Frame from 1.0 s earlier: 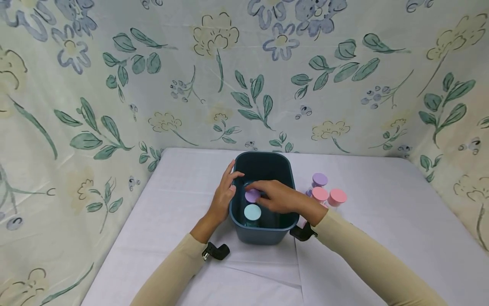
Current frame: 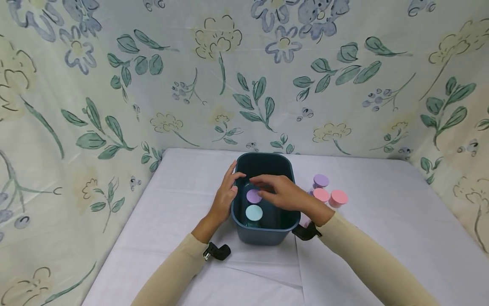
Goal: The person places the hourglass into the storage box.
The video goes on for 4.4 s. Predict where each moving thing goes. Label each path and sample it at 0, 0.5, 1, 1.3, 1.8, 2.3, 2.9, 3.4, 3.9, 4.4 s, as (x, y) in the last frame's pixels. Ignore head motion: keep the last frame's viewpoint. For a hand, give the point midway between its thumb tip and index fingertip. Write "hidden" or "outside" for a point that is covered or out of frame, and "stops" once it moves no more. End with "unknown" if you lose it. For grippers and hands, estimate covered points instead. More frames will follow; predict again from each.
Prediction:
right hand: (258, 188) (263, 194) (271, 199) (275, 201) (287, 201) (296, 204) (306, 207) (314, 207) (321, 208) (327, 209)

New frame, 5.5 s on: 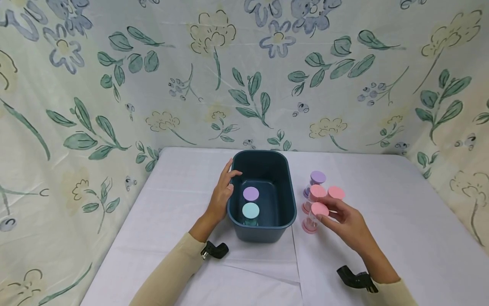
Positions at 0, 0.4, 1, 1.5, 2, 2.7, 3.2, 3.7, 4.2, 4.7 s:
pink hourglass: (314, 218) (315, 220) (314, 221) (313, 221) (313, 222) (312, 221) (312, 220) (312, 217) (311, 211) (314, 205)
right hand: (322, 208) (321, 211) (320, 212) (319, 212) (318, 213) (318, 213) (318, 211) (318, 207) (318, 201) (322, 195)

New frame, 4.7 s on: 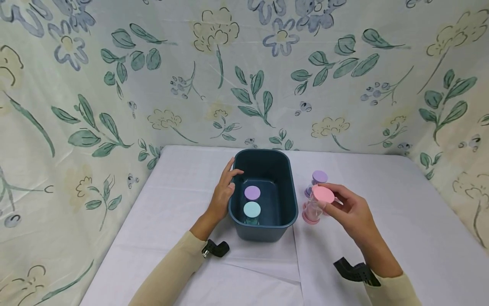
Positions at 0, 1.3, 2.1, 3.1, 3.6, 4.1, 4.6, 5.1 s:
pink hourglass: (317, 205) (320, 194) (313, 190) (294, 188) (284, 192) (278, 193) (275, 188) (273, 184)
right hand: (324, 194) (327, 182) (319, 177) (301, 175) (289, 180) (281, 180) (278, 176) (277, 171)

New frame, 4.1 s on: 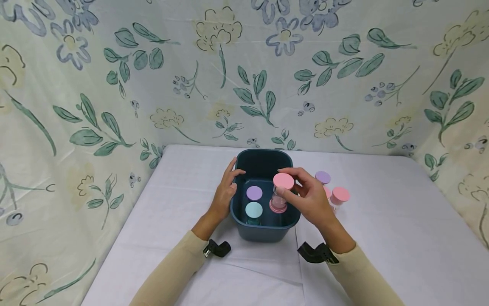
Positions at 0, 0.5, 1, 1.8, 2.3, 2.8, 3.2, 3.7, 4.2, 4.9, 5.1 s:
pink hourglass: (280, 194) (277, 189) (276, 185) (270, 177) (265, 177) (261, 177) (258, 178) (254, 179) stops
right hand: (284, 182) (281, 177) (280, 172) (274, 165) (268, 168) (264, 168) (260, 171) (256, 175) stops

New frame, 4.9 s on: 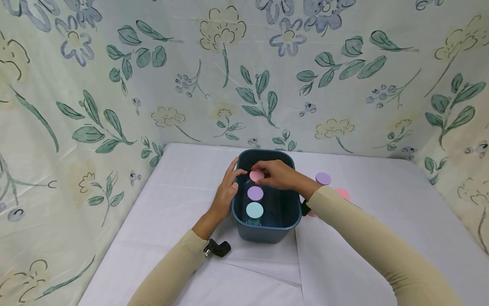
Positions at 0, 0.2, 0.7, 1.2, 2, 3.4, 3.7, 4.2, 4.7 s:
right hand: (257, 176) (257, 177) (257, 176) (257, 175) (257, 174) (263, 165) (270, 168) (286, 174) (303, 176)

